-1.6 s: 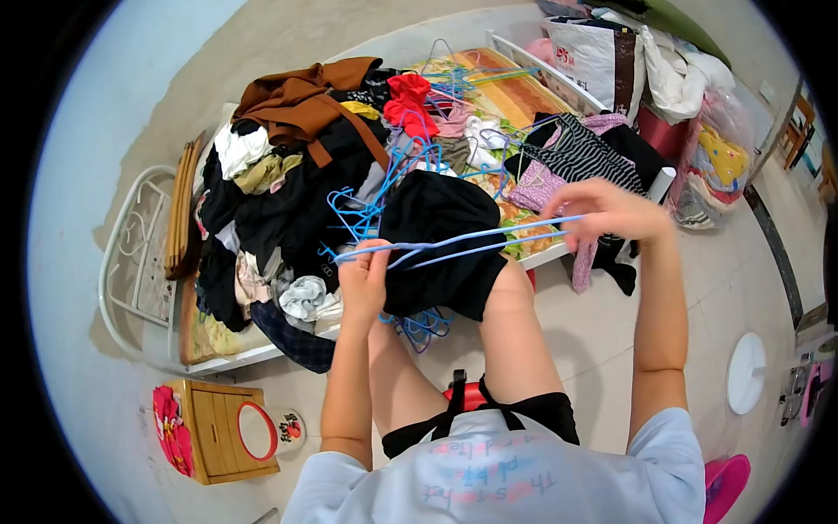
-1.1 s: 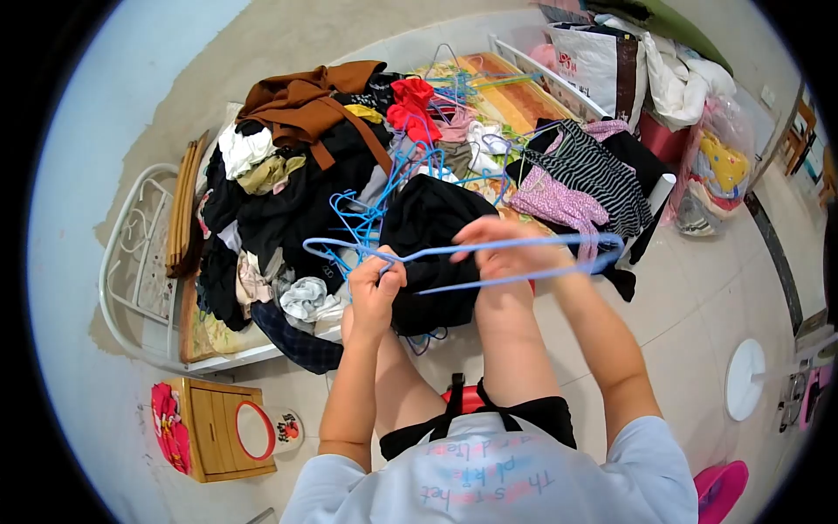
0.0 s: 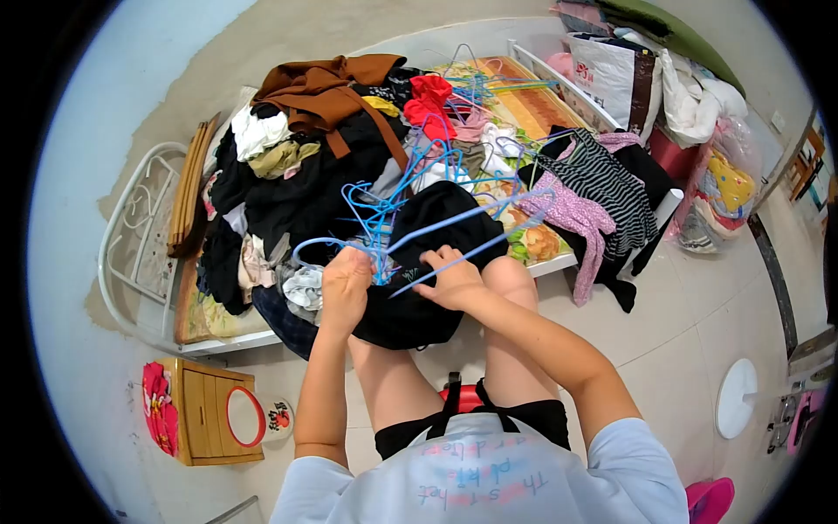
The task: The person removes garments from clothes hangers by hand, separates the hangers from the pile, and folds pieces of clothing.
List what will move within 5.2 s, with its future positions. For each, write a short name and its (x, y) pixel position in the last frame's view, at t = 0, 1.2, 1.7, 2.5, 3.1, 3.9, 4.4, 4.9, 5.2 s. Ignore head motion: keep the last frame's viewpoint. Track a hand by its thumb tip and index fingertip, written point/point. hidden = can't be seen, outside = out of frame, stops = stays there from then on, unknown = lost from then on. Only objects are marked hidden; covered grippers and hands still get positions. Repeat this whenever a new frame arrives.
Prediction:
black T-shirt with pink print: (426, 269) (469, 263) (504, 273) (500, 239) (536, 219) (592, 179) stops
periwinkle plastic hanger: (419, 249) (420, 228) (466, 210) (500, 146) (517, 130) (558, 145) hidden hidden hidden
left hand: (360, 251)/(367, 274) (393, 238)/(382, 257) (419, 216)/(410, 200) (401, 215)/(410, 225) (461, 193)/(475, 197) (506, 199)/(507, 197) (332, 218)/(329, 214) (303, 258)/(293, 262) (286, 271)/(274, 274)
right hand: (421, 285)/(432, 265) (555, 150)/(549, 137) (601, 208)/(607, 203) (584, 248)/(602, 215) (621, 264)/(629, 262) (556, 230)/(557, 222) (459, 236)/(457, 233) (318, 239)/(309, 229) (331, 259)/(323, 251)

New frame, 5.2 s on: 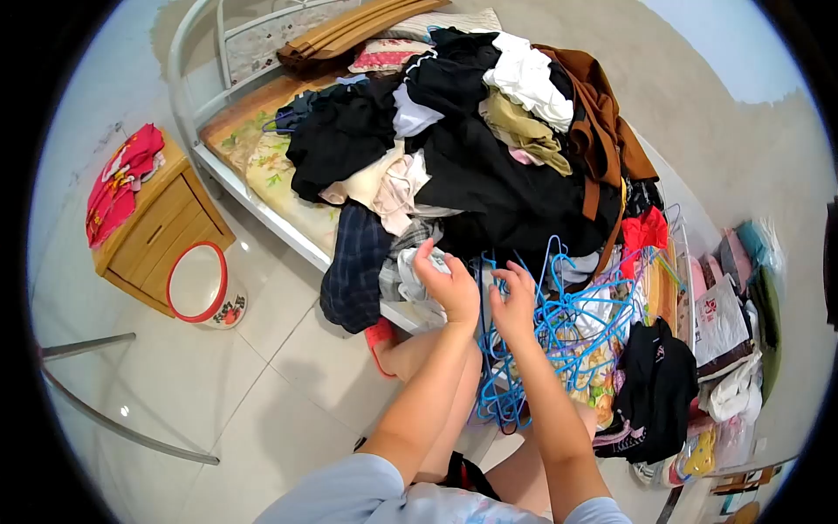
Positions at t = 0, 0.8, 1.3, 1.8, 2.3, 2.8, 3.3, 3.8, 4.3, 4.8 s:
white Adidas T-shirt: (432, 212) (432, 212) (432, 212) (431, 201) (452, 212) (507, 269) (494, 303) (485, 311) (547, 424) (593, 483)
pale gray crumpled garment: (419, 272) (450, 287) (455, 299) (461, 313) stops
pale pink garment: (399, 190) (399, 190) (399, 190) (399, 190) (403, 193) (426, 209) (429, 197) (420, 214) stops
left hand: (445, 254)/(427, 240) (489, 286)/(489, 278) (482, 326)/(481, 316) (457, 267)/(447, 249) (414, 236)/(392, 221) (415, 228)/(390, 211) (429, 191)/(417, 176) (456, 351)/(471, 334) (487, 389)/(500, 357) (553, 416)/(553, 417)
right hand: (496, 291)/(499, 277) (486, 297)/(484, 290) (429, 238)/(430, 231) (441, 216)/(447, 191) (473, 237)/(482, 222) (561, 325)/(562, 317) (541, 372)/(549, 363) (537, 361)/(547, 351) (592, 443)/(587, 424) (650, 496)/(648, 488)

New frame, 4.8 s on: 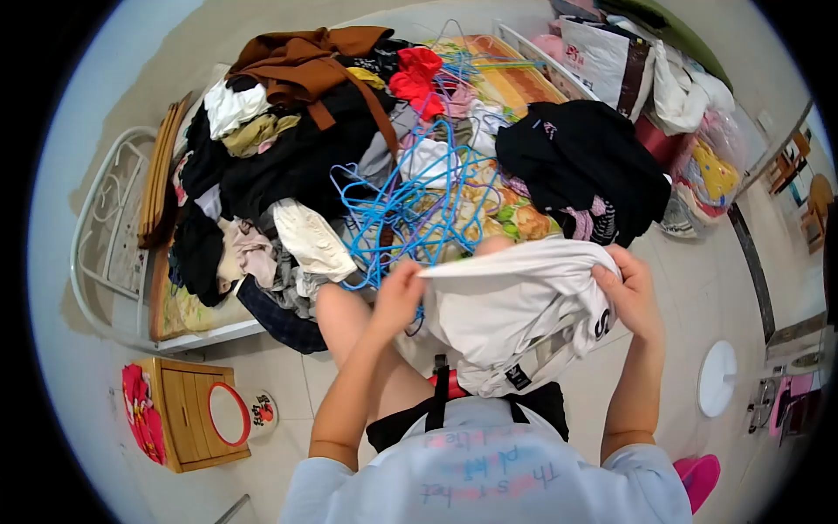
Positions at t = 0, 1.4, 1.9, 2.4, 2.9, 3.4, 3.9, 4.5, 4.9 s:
white Adidas T-shirt: (511, 308) (383, 261) (373, 340) (381, 352) (373, 347) (373, 347) (373, 347) (391, 343) (389, 346)
blue plastic hanger: hidden hidden hidden (402, 225) (383, 179) (358, 177) (400, 257) (417, 236) (427, 308)
tangle of blue and purple hangers: (412, 210) (412, 210) (412, 210) (404, 212) (407, 215) (404, 214) (403, 225) stops
left hand: (422, 280)/(424, 281) (251, 261)/(244, 232) (255, 310)/(263, 295) (378, 323)/(370, 304) (406, 285)/(398, 279) (405, 294)/(381, 267) (384, 294)/(373, 271) (332, 333)/(309, 316) (308, 325)/(305, 325)
right hand: (593, 274)/(588, 266) (483, 267)/(484, 261) (458, 331)/(459, 336) (414, 282)/(412, 263) (402, 270)/(397, 269) (423, 224)/(411, 227) (439, 294)/(454, 264) (500, 320)/(468, 310) (541, 331)/(495, 322)

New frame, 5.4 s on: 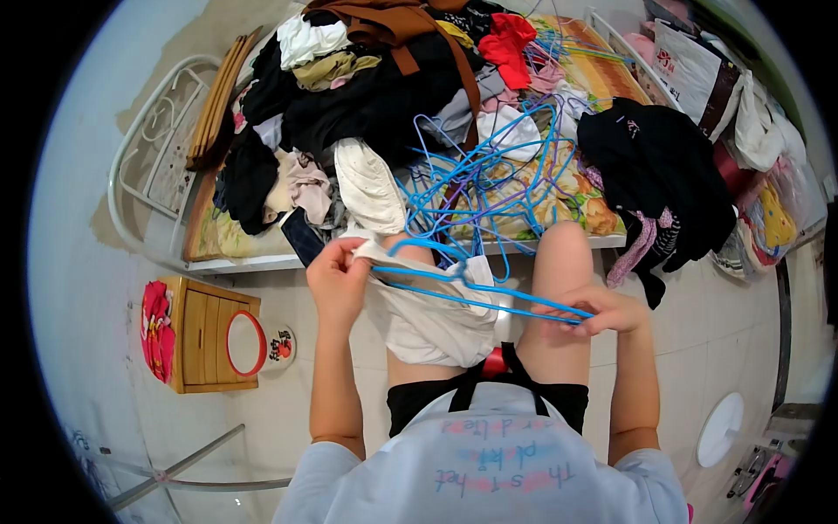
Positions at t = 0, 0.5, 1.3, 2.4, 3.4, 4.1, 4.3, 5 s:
white Adidas T-shirt: (432, 312) (426, 306) (450, 297) (479, 280) (427, 172) (467, 204) (484, 199) (684, 149)
blue plastic hanger: (465, 286) (422, 276) (397, 249) (433, 232) (304, 124) (325, 123) (350, 102) (598, 42)
left hand: (365, 254)/(362, 250) (333, 247)/(339, 239) (346, 242)/(351, 252) (359, 265)/(366, 251) (298, 214)/(307, 206) (321, 192)/(331, 191) (349, 189)/(356, 183) (594, 95)/(598, 95)
right hand: (582, 336)/(542, 309) (472, 312)/(442, 302) (549, 263)/(558, 236) (623, 179)/(612, 172) (492, 261)/(509, 239) (590, 249)/(600, 225) (569, 280)/(593, 249) (798, 245)/(793, 244)

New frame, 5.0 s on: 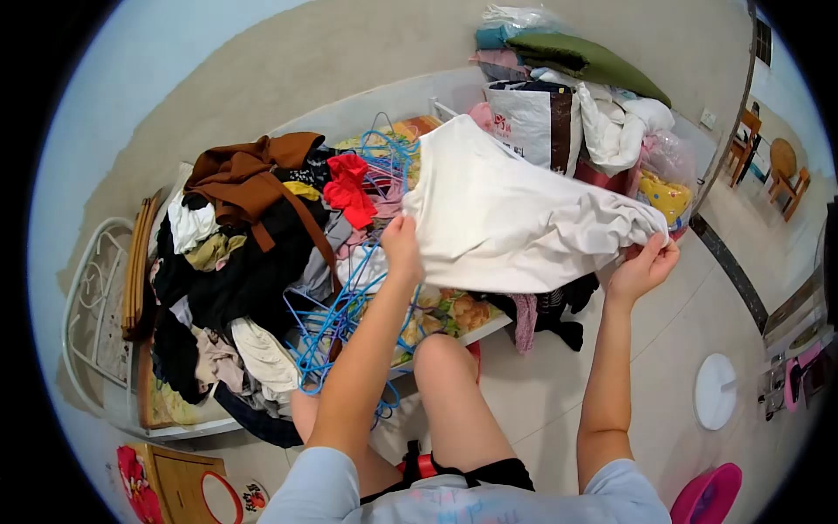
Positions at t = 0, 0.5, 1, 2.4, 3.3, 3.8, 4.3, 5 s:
cream speckled garment: (264, 356) (264, 356) (264, 356) (237, 364) (247, 465) (316, 462) (326, 461) (345, 440)
tangle of blue and purple hangers: (343, 334) (343, 334) (304, 342) (337, 330) (318, 336) (318, 336) (342, 322) (347, 313)
left hand: (410, 217)/(415, 213) (411, 297)/(399, 278) (325, 359)/(305, 338) (254, 353)/(228, 345) (257, 451)/(254, 433) (294, 454)/(278, 448) (296, 418)/(303, 414) (315, 369)/(316, 359)
right hand: (661, 237)/(657, 237) (500, 303)/(505, 290) (389, 342)/(407, 319) (380, 295)/(387, 284) (282, 456)/(257, 412) (349, 392)/(344, 391) (359, 333)/(362, 334) (358, 328)/(354, 332)

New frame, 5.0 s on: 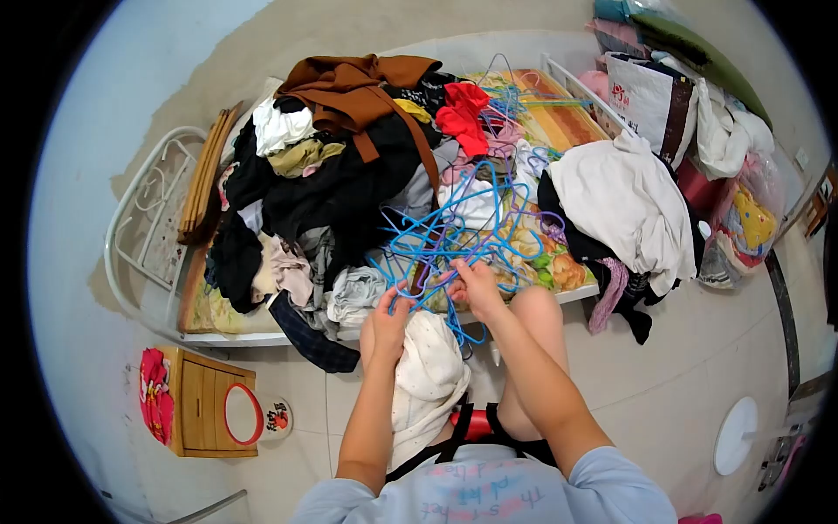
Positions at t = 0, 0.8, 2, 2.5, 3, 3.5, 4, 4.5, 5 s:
cream speckled garment: (426, 377) (426, 377) (419, 416) (440, 399) (452, 407) (448, 403) (416, 383) (420, 397) (426, 377)
blue plastic hanger: (439, 236) (395, 237) (537, 245) (530, 251) (456, 298) (455, 286) (554, 328) (496, 335) (452, 284)
tangle of blue and purple hangers: (452, 242) (446, 253) (440, 296) stops
left hand: (400, 295)/(401, 285) (359, 323)/(370, 323) (428, 390)/(451, 370) (424, 339)/(430, 328) (461, 346)/(458, 337) (474, 368)/(474, 356) (380, 310)/(372, 286) (393, 321)/(400, 316) (342, 314)/(350, 293)
right hand: (459, 260)/(453, 264) (419, 297)/(412, 288) (499, 350)/(490, 308) (514, 372)/(517, 367) (491, 407)/(502, 398) (482, 386)/(488, 375) (604, 392)/(576, 370) (603, 359)/(553, 378) (526, 352)/(530, 340)

